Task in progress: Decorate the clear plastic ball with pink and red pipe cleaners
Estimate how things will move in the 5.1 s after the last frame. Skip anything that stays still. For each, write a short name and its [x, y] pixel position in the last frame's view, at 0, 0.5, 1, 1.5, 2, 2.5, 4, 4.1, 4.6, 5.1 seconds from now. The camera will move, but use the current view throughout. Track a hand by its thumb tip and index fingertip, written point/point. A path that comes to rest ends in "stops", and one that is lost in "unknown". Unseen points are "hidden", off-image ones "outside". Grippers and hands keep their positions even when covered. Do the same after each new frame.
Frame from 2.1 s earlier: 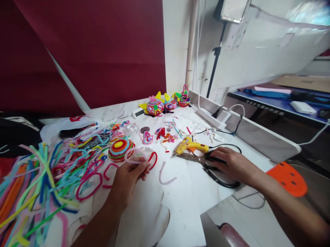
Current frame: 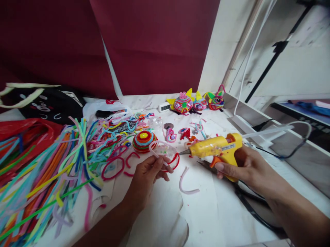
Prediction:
yellow hot glue gun: [219, 148] [213, 154] [211, 158] [210, 158] [206, 162] [206, 163] stops
left hand: [165, 158]/[169, 161] [164, 158]/[159, 158] [163, 160]/[158, 159] [164, 160]/[159, 159] [163, 160]/[158, 159] [164, 161]/[158, 160] [165, 163]/[160, 162] stops
right hand: [215, 164]/[214, 156] [207, 169]/[208, 163] [208, 172]/[208, 170] [208, 171]/[206, 169] [206, 174]/[205, 171] [207, 176]/[204, 170] [209, 177]/[208, 173] stops

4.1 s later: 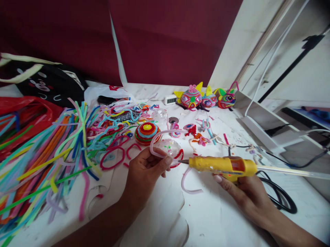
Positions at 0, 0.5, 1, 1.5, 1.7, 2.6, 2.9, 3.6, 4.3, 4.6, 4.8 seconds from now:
yellow hot glue gun: [225, 167] [226, 166] [226, 167] [228, 165] [227, 165] [227, 164] [227, 160] [230, 156] [240, 152] [231, 160] [227, 159]
right hand: [216, 179]/[214, 176] [216, 178]/[215, 176] [217, 179]/[216, 176] [217, 177]/[219, 176] [217, 178]/[216, 176] [217, 176]/[212, 171] [220, 176]/[218, 180] [225, 172]/[218, 174] [246, 166]/[246, 166] [236, 171]/[233, 170] [230, 169]/[233, 169]

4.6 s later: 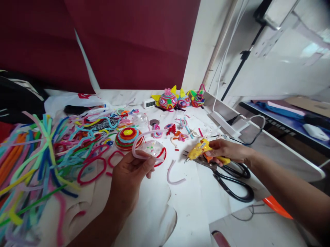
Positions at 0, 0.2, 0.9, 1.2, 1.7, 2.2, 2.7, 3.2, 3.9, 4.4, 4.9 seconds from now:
long pale pink pipe cleaner: [136, 141] [136, 142] [145, 142] [147, 142] [148, 146] [147, 147] [146, 147] stops
left hand: [155, 159]/[148, 158] [155, 159]/[148, 159] [160, 163]/[153, 163] [161, 163]/[154, 163] [161, 164]/[155, 165] [162, 165]/[155, 163] [162, 164]/[156, 162] [161, 163]/[156, 162] [161, 162]/[155, 161] [160, 162]/[154, 159] [160, 160]/[154, 156]
right hand: [207, 157]/[206, 157] [204, 156]/[207, 156] [174, 136]/[179, 143] [172, 136]/[178, 143] [172, 152]/[175, 153] [168, 162]/[171, 161] [166, 164]/[169, 160] [164, 161]/[167, 161] [162, 162]/[166, 161] [160, 161]/[165, 161] [159, 160]/[164, 161]

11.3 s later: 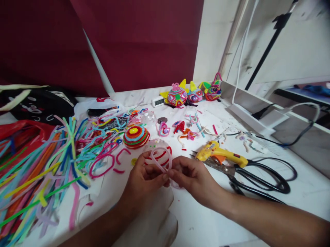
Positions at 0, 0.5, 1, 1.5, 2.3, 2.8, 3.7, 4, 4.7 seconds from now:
left hand: [172, 174]/[158, 155] [171, 174]/[160, 157] [171, 177]/[158, 157] [172, 178]/[157, 156] [172, 175]/[154, 152] [172, 175]/[155, 152] [171, 176]/[151, 150] stops

